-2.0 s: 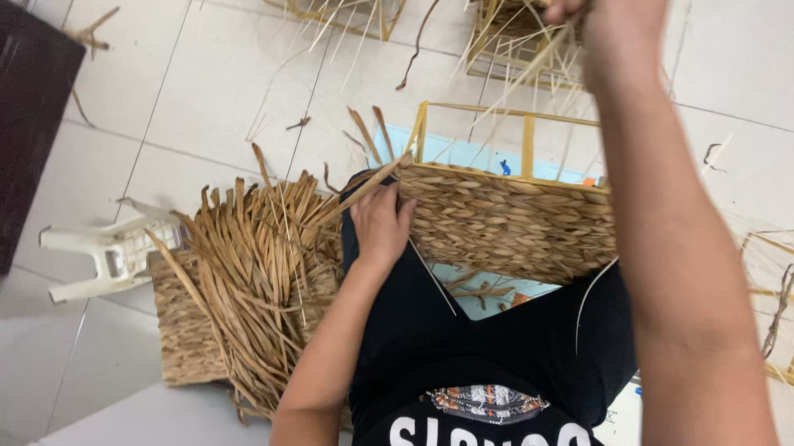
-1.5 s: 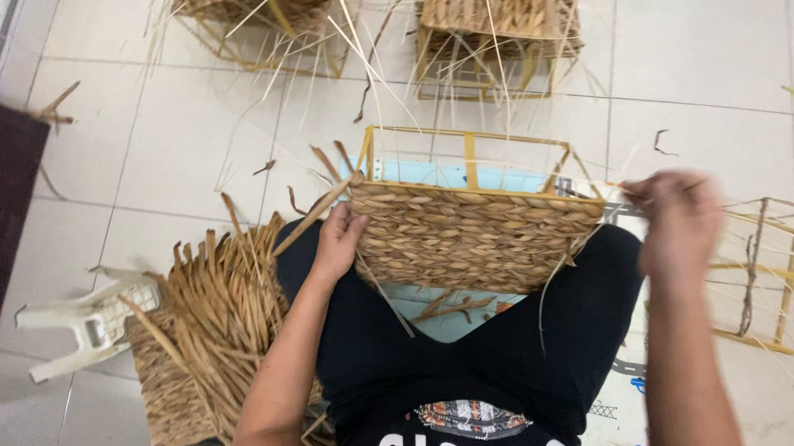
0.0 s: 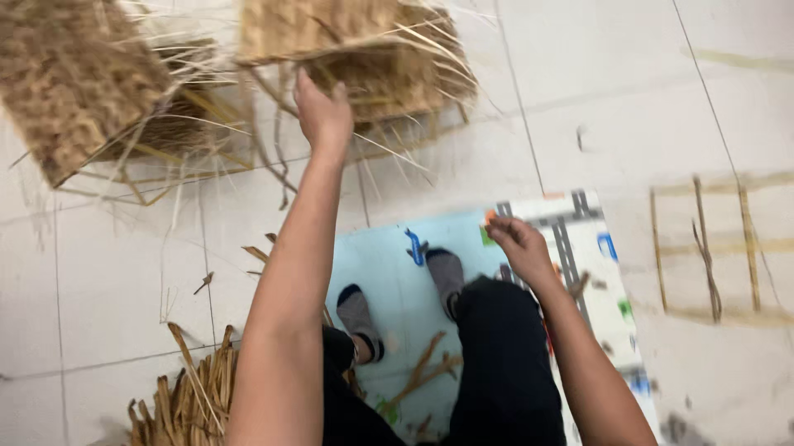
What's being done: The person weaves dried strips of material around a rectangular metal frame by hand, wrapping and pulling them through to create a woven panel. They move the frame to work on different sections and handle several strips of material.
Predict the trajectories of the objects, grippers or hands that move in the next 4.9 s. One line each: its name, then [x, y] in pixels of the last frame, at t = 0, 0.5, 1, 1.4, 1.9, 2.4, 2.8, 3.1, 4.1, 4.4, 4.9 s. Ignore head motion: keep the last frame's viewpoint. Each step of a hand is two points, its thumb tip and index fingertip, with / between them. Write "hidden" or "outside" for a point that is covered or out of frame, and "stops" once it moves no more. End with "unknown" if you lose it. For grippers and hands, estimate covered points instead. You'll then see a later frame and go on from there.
bare yellow metal frame with white spokes: [726, 248] [726, 248] [687, 178] [749, 229] [676, 208] [409, 248] [354, 287] [392, 283] [392, 280] [391, 274] [409, 273]
left hand: [340, 86]/[307, 75] [477, 247]/[480, 236] [497, 333]/[503, 324] [525, 367]/[531, 360] [440, 379]/[447, 365] [255, 403]/[246, 373] [268, 390]/[246, 369] [310, 363]/[292, 346] [300, 381]/[296, 369] [307, 396]/[296, 383] [303, 442]/[289, 427]
right hand: [492, 229]/[489, 219] [567, 203]/[566, 200] [670, 244]/[671, 247] [711, 263]/[719, 260] [662, 276]/[664, 262] [567, 378]/[549, 362] [506, 356]/[488, 329] [513, 344]/[503, 316] [506, 348]/[501, 327] [510, 337]/[505, 322] [558, 337]/[551, 326]

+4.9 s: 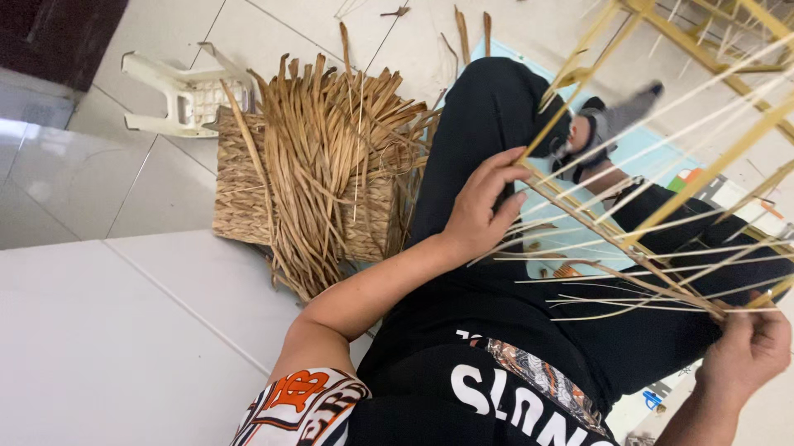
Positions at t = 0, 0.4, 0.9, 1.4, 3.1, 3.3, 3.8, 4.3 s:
bare yellow metal frame with white spokes: [676, 155] [669, 160] [679, 157] [674, 157] [662, 180] [656, 188] [652, 195] [654, 194]
left hand: [522, 197]/[525, 175] [353, 118]/[342, 117] [361, 137]/[347, 131] [347, 99]/[341, 103] [364, 214]/[358, 214] [364, 217]/[357, 212] [286, 232]/[288, 232] [326, 243]/[321, 253]
right hand: [735, 322]/[741, 309] [737, 320]/[743, 308] [744, 320]/[752, 307] [750, 320]/[758, 303] [742, 324]/[751, 319] [745, 324]/[755, 318] [742, 320]/[752, 313] [744, 328]/[755, 320]

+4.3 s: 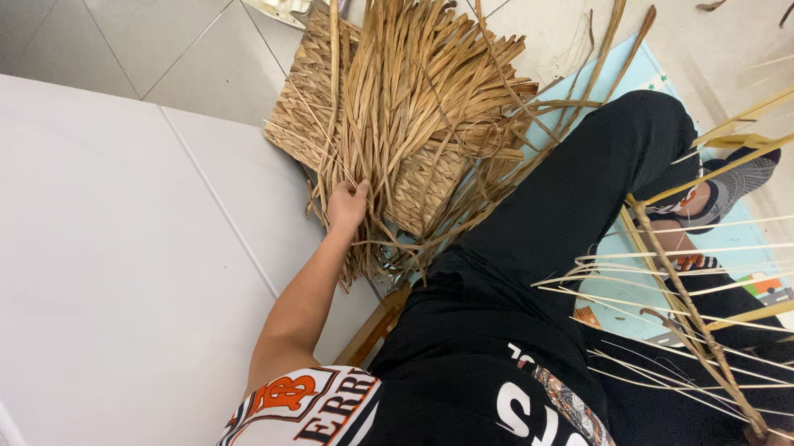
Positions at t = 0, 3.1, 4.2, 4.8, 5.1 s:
bare yellow metal frame with white spokes: [726, 260] [736, 256] outside outside outside
dried brown weaving strip: hidden [356, 53] [642, 276] [749, 423] outside
left hand: [364, 181]/[353, 189] [358, 89]/[344, 82] [650, 297]/[667, 276] [740, 401]/[755, 400] [758, 387]/[757, 380]
right hand: [757, 417]/[771, 414] [757, 379]/[778, 369] [739, 405]/[761, 392] [719, 406]/[734, 396] [737, 421]/[735, 413]

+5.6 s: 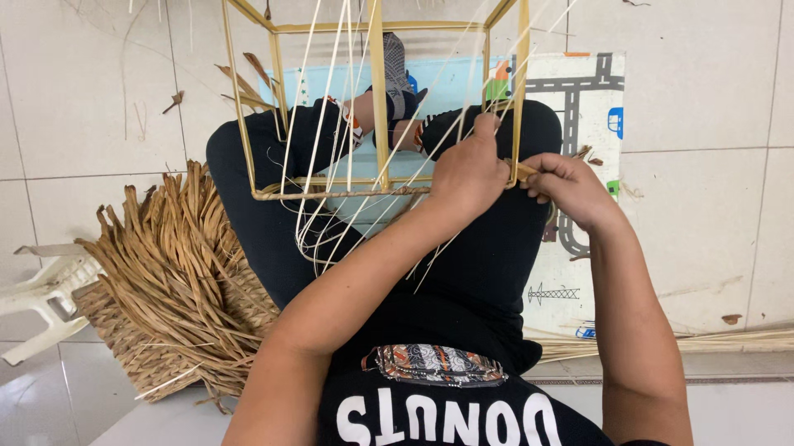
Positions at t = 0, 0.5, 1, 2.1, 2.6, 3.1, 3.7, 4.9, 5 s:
dried brown weaving strip: [531, 173] [517, 177] [508, 179] [473, 183] [473, 203] [468, 183] [471, 183] [470, 185] [464, 183]
left hand: [498, 165]/[488, 131] [498, 170]/[495, 160] [494, 185]/[489, 183] [421, 199]/[422, 192] [415, 235]/[415, 228] [387, 198]/[387, 191] [380, 204]/[377, 196] [383, 213]/[386, 196] [392, 212]/[397, 185]
right hand: [531, 180]/[518, 177] [510, 173]/[505, 176] [514, 178]/[512, 175] [517, 180]/[515, 177] [516, 182]/[511, 184] [517, 184]/[514, 180] [519, 181]/[525, 175] [513, 208]/[494, 192] [509, 204]/[487, 188]

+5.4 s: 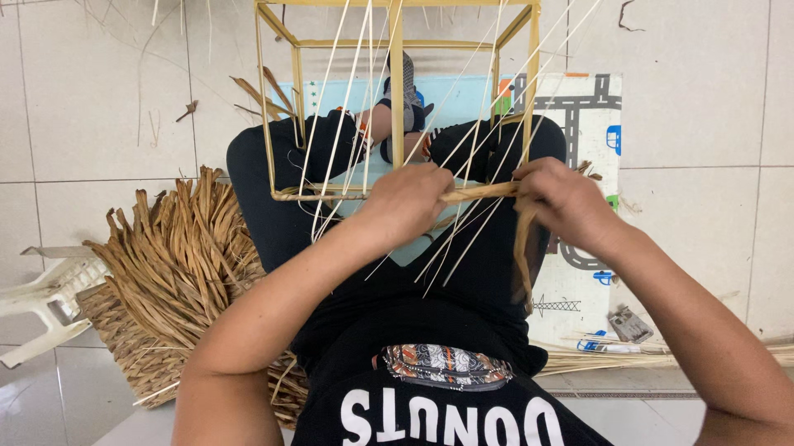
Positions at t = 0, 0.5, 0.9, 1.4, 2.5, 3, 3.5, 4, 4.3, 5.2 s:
dried brown weaving strip: [494, 191] [507, 195] [532, 180] [495, 198] [481, 190] [466, 174] [477, 161] [483, 204] [484, 201] [470, 211]
left hand: [440, 204]/[442, 196] [512, 188]/[513, 167] [534, 195]/[524, 184] [475, 165]/[476, 118] [463, 184]/[458, 176] [462, 202]/[466, 189] [468, 212]/[472, 201] [495, 180]/[495, 153] [493, 170]/[491, 144] [477, 181]/[482, 157]
right hand: [518, 209]/[521, 195] [523, 204]/[534, 198] [522, 172]/[519, 165] [516, 189]/[505, 180] [484, 186]/[495, 172] [483, 187]/[492, 170] [494, 175]/[505, 172] [504, 193]/[507, 187] [507, 198]/[507, 184] [491, 199]/[484, 188]

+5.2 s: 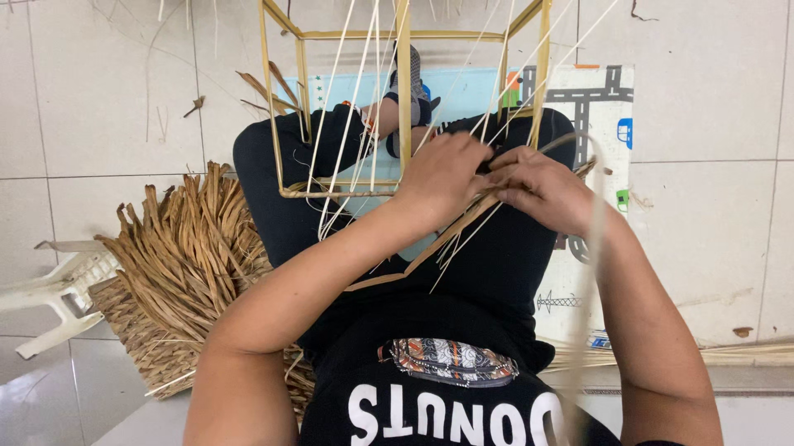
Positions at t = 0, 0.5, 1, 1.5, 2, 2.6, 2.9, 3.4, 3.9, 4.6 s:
dried brown weaving strip: [478, 204] [472, 189] [467, 179] [477, 156] [480, 156] [456, 191] [462, 185] [441, 186] [460, 197] [438, 190]
left hand: [485, 174]/[491, 149] [466, 223]/[464, 207] [433, 170]/[434, 170] [466, 181]/[468, 173] [469, 158]/[470, 170] [446, 191]/[441, 180] [441, 182]/[440, 176] [436, 194]/[423, 179] [475, 165]/[477, 155] [432, 192]/[426, 181]
right hand: [499, 193]/[492, 182] [499, 165]/[492, 159] [508, 159]/[513, 154] [486, 175]/[493, 171] [491, 171]/[496, 168] [476, 169]/[471, 161] [476, 169]/[473, 163] [447, 195]/[454, 183] [470, 203]/[472, 195] [448, 192]/[446, 184]

